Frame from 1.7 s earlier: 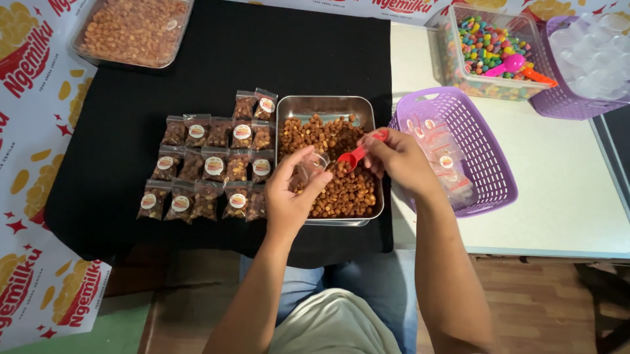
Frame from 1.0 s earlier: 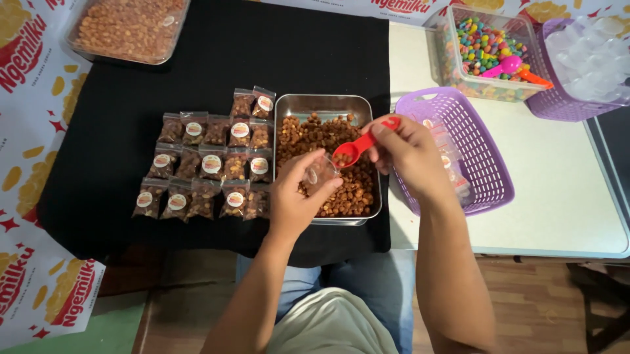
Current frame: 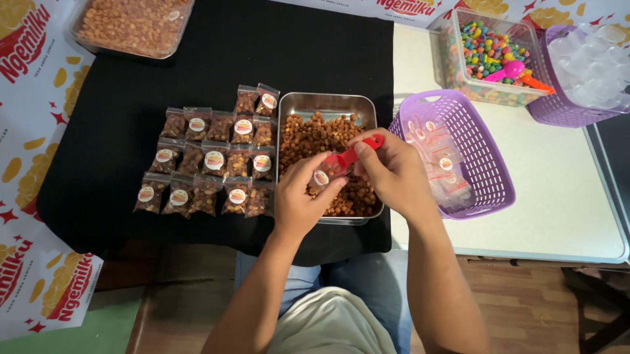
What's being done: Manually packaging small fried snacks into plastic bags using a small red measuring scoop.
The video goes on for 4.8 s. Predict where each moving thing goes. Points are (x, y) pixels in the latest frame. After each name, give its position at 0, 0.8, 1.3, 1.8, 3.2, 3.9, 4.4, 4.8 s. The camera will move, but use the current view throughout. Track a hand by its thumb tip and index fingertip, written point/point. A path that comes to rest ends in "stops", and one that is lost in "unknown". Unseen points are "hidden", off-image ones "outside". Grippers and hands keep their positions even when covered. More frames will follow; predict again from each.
small red measuring scoop: (350, 155) (342, 160) (346, 163) (383, 166) (363, 158) (380, 172) (375, 170) (372, 171)
small clear plastic zip bag with round sticker: (326, 174) (320, 180) (322, 180) (309, 171) (306, 169) (314, 171) (328, 180) (329, 181)
left hand: (346, 179)/(329, 152) (333, 177)/(323, 153) (337, 179)/(327, 156) (329, 169)/(316, 150) (325, 167)/(309, 144) (333, 173)/(317, 148) (344, 187)/(332, 157) (348, 189)/(336, 162)
right hand: (361, 145)/(351, 143) (349, 155)/(339, 150) (355, 160)/(343, 153) (397, 167)/(388, 160) (373, 157)/(363, 152) (401, 173)/(389, 165) (398, 172)/(386, 161) (391, 174)/(380, 162)

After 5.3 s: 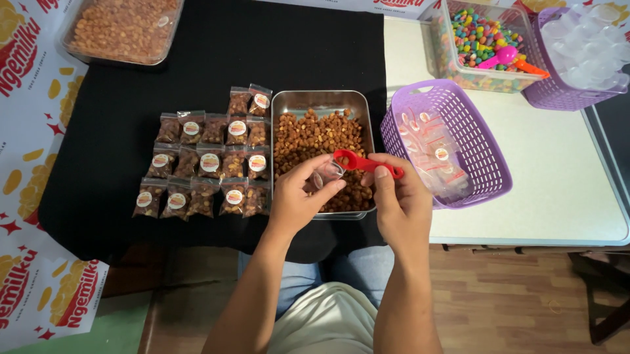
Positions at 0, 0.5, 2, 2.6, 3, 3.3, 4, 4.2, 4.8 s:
small red measuring scoop: (364, 164) (363, 164) (386, 165) (376, 171) (374, 174) (368, 181) (365, 175) stops
small clear plastic zip bag with round sticker: (325, 175) (324, 175) (311, 167) stops
left hand: (343, 184)/(331, 157) (341, 183)/(329, 157) (332, 172)/(318, 150) (328, 172)/(316, 152) (326, 172)/(314, 152) (328, 172)/(316, 152) stops
right hand: (382, 169)/(372, 157) (379, 170)/(367, 158) (402, 170)/(393, 159) (387, 173)/(378, 166) (388, 175)/(377, 168) (384, 179)/(371, 175) (381, 176)/(370, 169) (374, 178)/(361, 173) (372, 180)/(363, 170)

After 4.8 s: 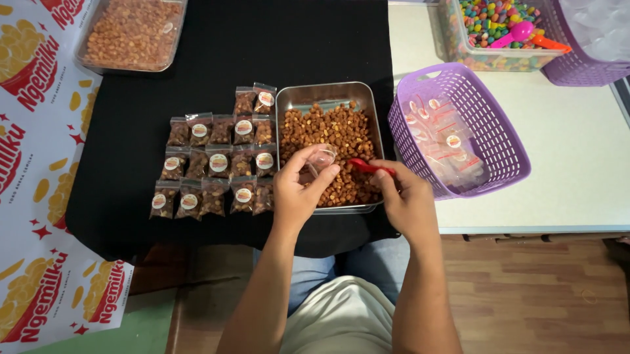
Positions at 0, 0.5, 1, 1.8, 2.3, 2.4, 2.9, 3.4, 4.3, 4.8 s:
small red measuring scoop: (369, 167) (367, 175) (382, 161) (375, 162) (374, 163) (373, 162) (371, 162) (364, 161) (376, 171) (368, 170)
small clear plastic zip bag with round sticker: (318, 162) (318, 163) (323, 165) (330, 171) (331, 171) (331, 171) (331, 171) (330, 169) (317, 163) (317, 164)
left hand: (336, 168)/(322, 146) (337, 167)/(322, 146) (342, 170)/(327, 147) (350, 176)/(338, 153) (351, 178)/(338, 153) (350, 177)/(339, 153) (350, 178)/(338, 154) (346, 176)/(334, 152) (334, 166)/(320, 144) (336, 166)/(322, 145)
right hand: (379, 173)/(369, 163) (385, 171)/(372, 170) (404, 163)/(391, 153) (396, 163)/(383, 154) (394, 164)/(381, 153) (394, 164)/(381, 153) (390, 167)/(377, 156) (379, 170)/(366, 156) (388, 169)/(376, 166) (378, 171)/(366, 165)

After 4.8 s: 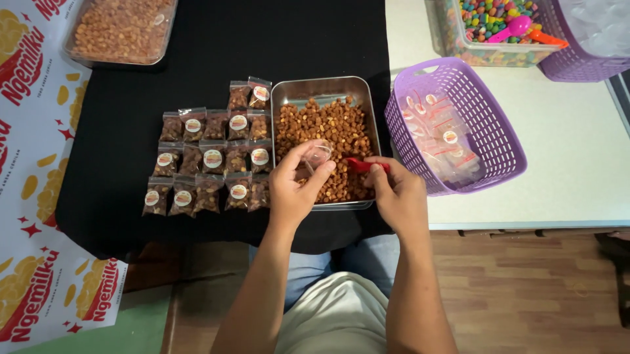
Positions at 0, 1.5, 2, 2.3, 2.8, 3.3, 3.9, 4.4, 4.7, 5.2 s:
small red measuring scoop: (365, 166) (381, 159) (381, 162) (379, 164) (378, 166) (376, 171) (377, 169) (394, 157) (380, 159) (369, 158)
small clear plastic zip bag with round sticker: (313, 160) (324, 164) (331, 169) (333, 170) (333, 171) (336, 176) (336, 175) (325, 162) (311, 162) (312, 160)
left hand: (333, 162)/(318, 140) (341, 170)/(326, 145) (348, 173)/(338, 146) (348, 175)/(339, 148) (350, 176)/(339, 147) (352, 180)/(348, 155) (351, 179)/(348, 156) (342, 168)/(332, 144) (321, 157)/(318, 137) (324, 160)/(316, 138)
right hand: (375, 167)/(363, 161) (406, 157)/(391, 150) (405, 160)/(391, 153) (401, 161)/(387, 155) (400, 163)/(386, 158) (397, 164)/(380, 161) (400, 164)/(384, 160) (418, 157)/(404, 151) (394, 160)/(386, 155) (382, 162)/(371, 153)

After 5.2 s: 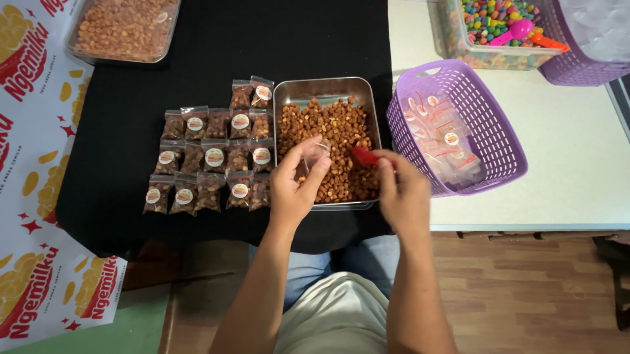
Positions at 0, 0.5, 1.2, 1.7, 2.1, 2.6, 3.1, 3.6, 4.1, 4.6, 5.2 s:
small red measuring scoop: (370, 158) (381, 166) (370, 166) (371, 164) (387, 159) (378, 167) (378, 167) (376, 166) (374, 166) (372, 166) (368, 165)
small clear plastic zip bag with round sticker: (313, 160) (316, 159) (316, 157) (317, 158) (331, 167) stops
left hand: (325, 160)/(317, 138) (332, 164)/(320, 137) (330, 161)/(316, 133) (330, 164)/(318, 137) (346, 174)/(336, 144) (349, 177)/(342, 148) stops
right hand: (383, 163)/(372, 153) (391, 163)/(384, 160) (388, 166)/(372, 163) (393, 162)/(378, 157) (414, 159)/(399, 151) (398, 163)/(384, 158) (401, 162)/(386, 157) (399, 163)/(383, 158) (397, 163)/(382, 157) (396, 164)/(382, 157) (387, 168)/(374, 157)

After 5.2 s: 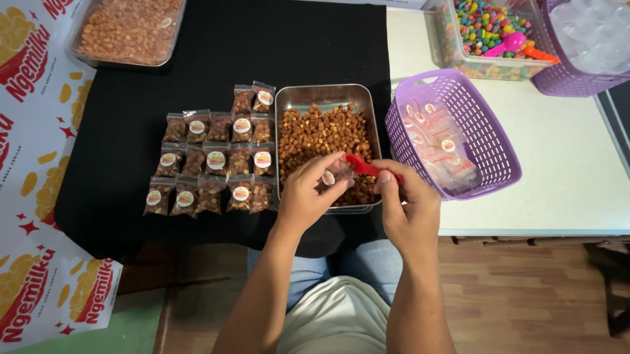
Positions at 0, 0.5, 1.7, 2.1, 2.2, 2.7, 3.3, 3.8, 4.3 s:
small red measuring scoop: (369, 169) (388, 158) (314, 120) (349, 140) (356, 145) (368, 159) (353, 162) (355, 165) (352, 178)
small clear plastic zip bag with round sticker: (335, 174) (327, 168) (270, 155) (288, 151) (293, 152) (314, 160) (313, 158) (308, 157) (306, 157)
left hand: (350, 182)/(344, 152) (342, 172)/(331, 147) (274, 165)/(257, 139) (289, 157)/(276, 132) (296, 157)/(286, 132) (323, 163)/(316, 139) (322, 161)/(313, 137) (317, 158)/(304, 137) (316, 157)/(303, 136)
right hand: (388, 172)/(375, 162) (410, 166)/(397, 154) (313, 112)/(313, 120) (350, 134)/(349, 138) (361, 141)/(359, 144) (382, 155)/(369, 154) (368, 162)/(357, 156) (373, 159)/(360, 158) (363, 170)/(355, 176)

